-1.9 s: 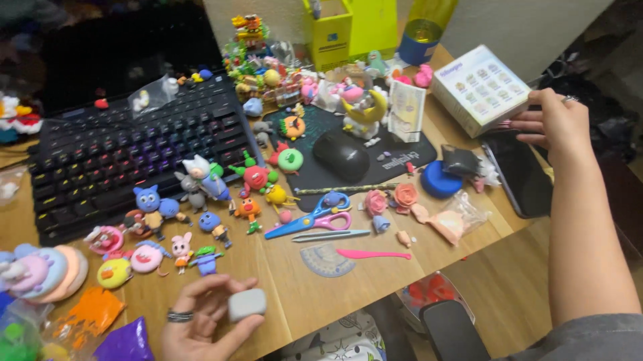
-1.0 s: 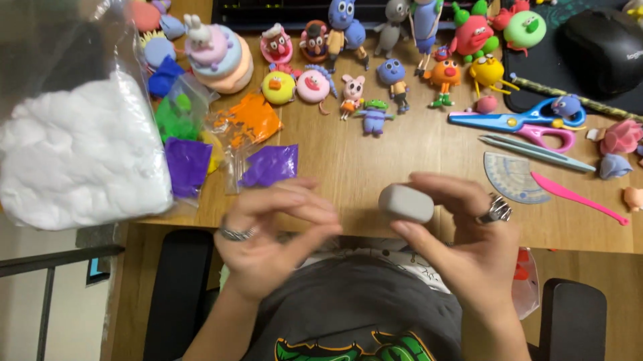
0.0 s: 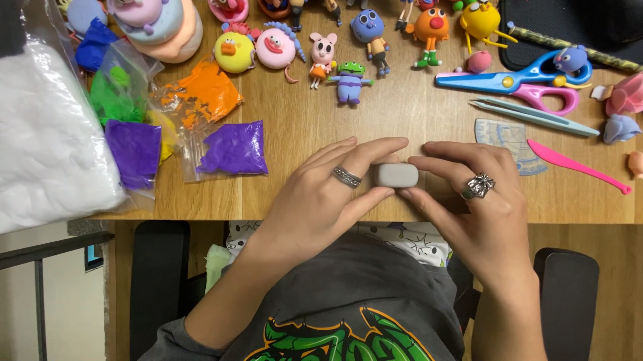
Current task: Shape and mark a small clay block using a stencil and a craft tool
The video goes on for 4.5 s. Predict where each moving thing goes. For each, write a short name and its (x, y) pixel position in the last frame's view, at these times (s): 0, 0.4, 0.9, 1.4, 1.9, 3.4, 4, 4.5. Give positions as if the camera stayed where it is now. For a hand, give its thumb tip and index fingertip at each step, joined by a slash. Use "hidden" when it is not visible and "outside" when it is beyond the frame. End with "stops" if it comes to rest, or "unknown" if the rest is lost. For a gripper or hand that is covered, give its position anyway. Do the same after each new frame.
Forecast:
gray clay block: (397, 175) (396, 177) (396, 179) (395, 166) (400, 159) (396, 157) (394, 161) (389, 162)
left hand: (391, 191)/(399, 143) (390, 191)/(404, 140) (387, 194)/(404, 142) (389, 188)/(389, 147) (405, 174)/(399, 135) (390, 181)/(403, 133) (386, 177)/(388, 140) (382, 184)/(380, 142)
right hand: (405, 190)/(414, 161) (402, 196)/(411, 166) (402, 192)/(410, 163) (410, 184)/(415, 145) (426, 179)/(416, 139) (408, 197)/(412, 140) (396, 186)/(413, 132) (401, 169)/(398, 130)

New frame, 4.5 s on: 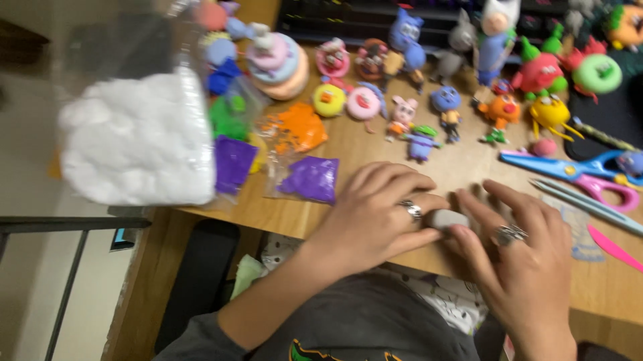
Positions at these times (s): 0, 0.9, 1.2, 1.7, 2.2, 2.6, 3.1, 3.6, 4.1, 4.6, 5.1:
clear blue protractor stencil: (577, 231) (577, 231) (577, 231) (577, 231) (547, 240) (532, 269) (532, 277) (533, 275) (534, 273) (535, 269) (450, 223)
left hand: (439, 239)/(442, 202) (429, 231)/(436, 201) (437, 244)/(437, 208) (438, 251)/(445, 195) (460, 236)/(485, 179) (461, 246)/(482, 178) (450, 245)/(472, 171) (441, 240)/(464, 174) (453, 239)/(475, 174) (449, 249)/(475, 177) (415, 240)/(438, 215)
right hand: (458, 230)/(461, 195) (408, 264)/(449, 205) (433, 265)/(480, 214) (525, 274)/(556, 247) (512, 288)/(535, 260) (506, 293)/(546, 281) (536, 291)/(550, 278) (522, 298)/(564, 244) (523, 301)/(549, 239) (521, 298)/(545, 244) (441, 249)/(458, 201)

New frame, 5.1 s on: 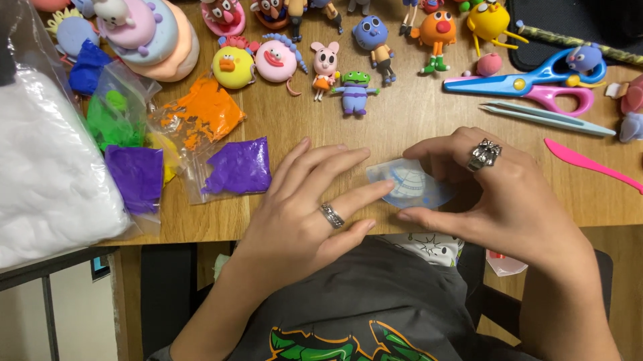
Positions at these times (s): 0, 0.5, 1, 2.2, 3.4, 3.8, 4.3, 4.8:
gray clay block: (403, 183) (404, 183) (405, 185) (403, 189) (416, 193) (420, 182) (413, 164) (418, 166)
clear blue protractor stencil: (407, 183) (409, 184) (410, 182) (510, 159) (500, 161) (499, 158) (493, 152) (493, 154)
left hand: (370, 217)/(388, 184) (374, 216)/(389, 184) (380, 211)/(390, 183) (421, 213)/(435, 138) (424, 210)/(439, 144) (426, 206)/(430, 164) (411, 208)/(413, 148) (433, 194)/(431, 129)
right hand: (402, 216)/(409, 159) (402, 213)/(411, 159) (403, 210)/(412, 155) (510, 195)/(523, 128) (494, 195)/(516, 129) (495, 189)/(517, 126) (480, 164)/(502, 139) (451, 184)/(472, 149)

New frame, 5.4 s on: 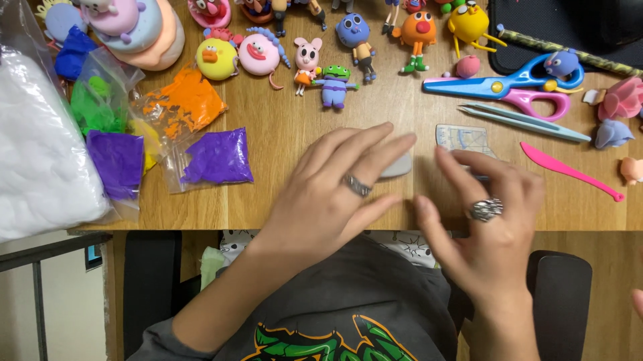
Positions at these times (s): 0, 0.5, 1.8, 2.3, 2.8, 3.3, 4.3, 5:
gray clay block: (395, 163) (386, 163) (400, 175) (529, 110) (577, 15) (544, 24) (390, 151) (376, 175)
clear blue protractor stencil: (467, 146) (467, 146) (462, 194) (465, 198) (465, 198) (465, 198) (456, 194) (459, 209)
left hand: (399, 196)/(409, 138) (11, 113)/outside (417, 203)/(432, 118) (581, 144)/outside (621, 41)/outside (586, 34)/outside (391, 168)/(417, 107) (388, 194)/(398, 134)
right hand: (419, 193)/(440, 153) (464, 178)/(483, 144) (461, 213)/(484, 181) (582, 169)/(619, 87) (634, 22)/outside (575, 31)/outside (456, 211)/(477, 168) (451, 235)/(480, 188)

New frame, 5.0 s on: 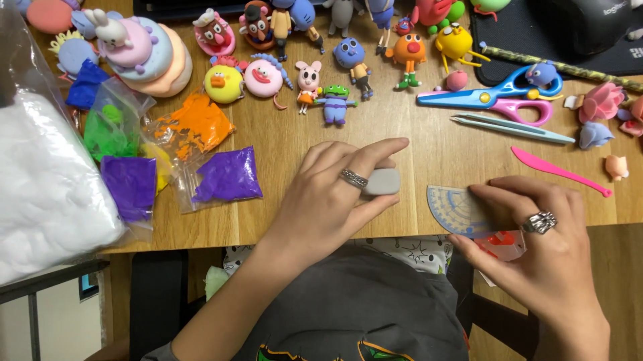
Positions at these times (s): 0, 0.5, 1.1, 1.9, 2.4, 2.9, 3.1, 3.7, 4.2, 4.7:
gray clay block: (382, 182) (377, 182) (382, 179) (381, 182) (380, 180) (379, 179) (379, 178) (391, 191) (389, 192) (396, 183)
clear blue protractor stencil: (460, 211) (459, 201) (454, 171) (455, 172) (452, 168) (452, 168) (452, 168) (452, 168) (452, 168) (453, 174)
left hand: (394, 199)/(401, 143) (368, 203)/(364, 155) (395, 204)/(412, 189) (390, 206)/(404, 144) (391, 202)/(400, 136) (386, 205)/(394, 143) (382, 202)/(391, 141) (390, 223)/(397, 143) (388, 212)/(407, 164) (399, 208)/(400, 186)
right hand: (455, 235)/(479, 189) (444, 222)/(480, 179) (436, 193)/(456, 177) (436, 192)/(452, 177) (453, 183)/(467, 168) (390, 195)/(397, 185) (390, 189)/(394, 185) (407, 224)/(421, 191) (454, 191)/(469, 169) (456, 190)/(466, 177)

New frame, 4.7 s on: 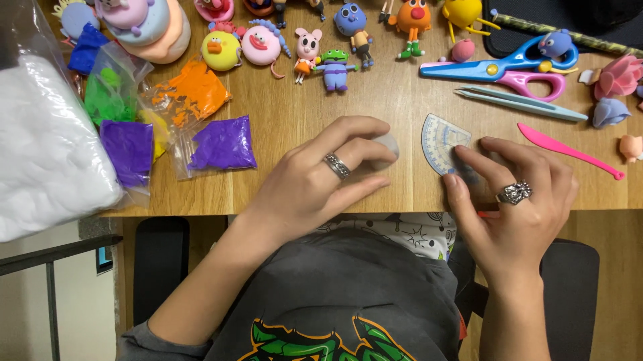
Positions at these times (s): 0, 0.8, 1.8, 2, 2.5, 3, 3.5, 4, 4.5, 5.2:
gray clay block: (384, 151) (385, 156) (379, 152) (381, 157) (383, 157) (389, 132) outside outside outside outside
clear blue protractor stencil: (448, 148) (461, 209) (397, 157) (409, 155) (457, 139) stops
left hand: (386, 178)/(388, 155) (387, 169)/(387, 118) (386, 178)/(354, 75) (389, 178)/(357, 77) (393, 177)/(362, 92) (395, 154)/(407, 96) (440, 16)/outside outside outside outside
right hand: (452, 167)/(461, 152) (479, 209)/(472, 205) (416, 166)/(402, 160) (426, 162)/(414, 159) (470, 157)/(474, 140) (436, 172)/(445, 134) (420, 36)/outside outside outside outside

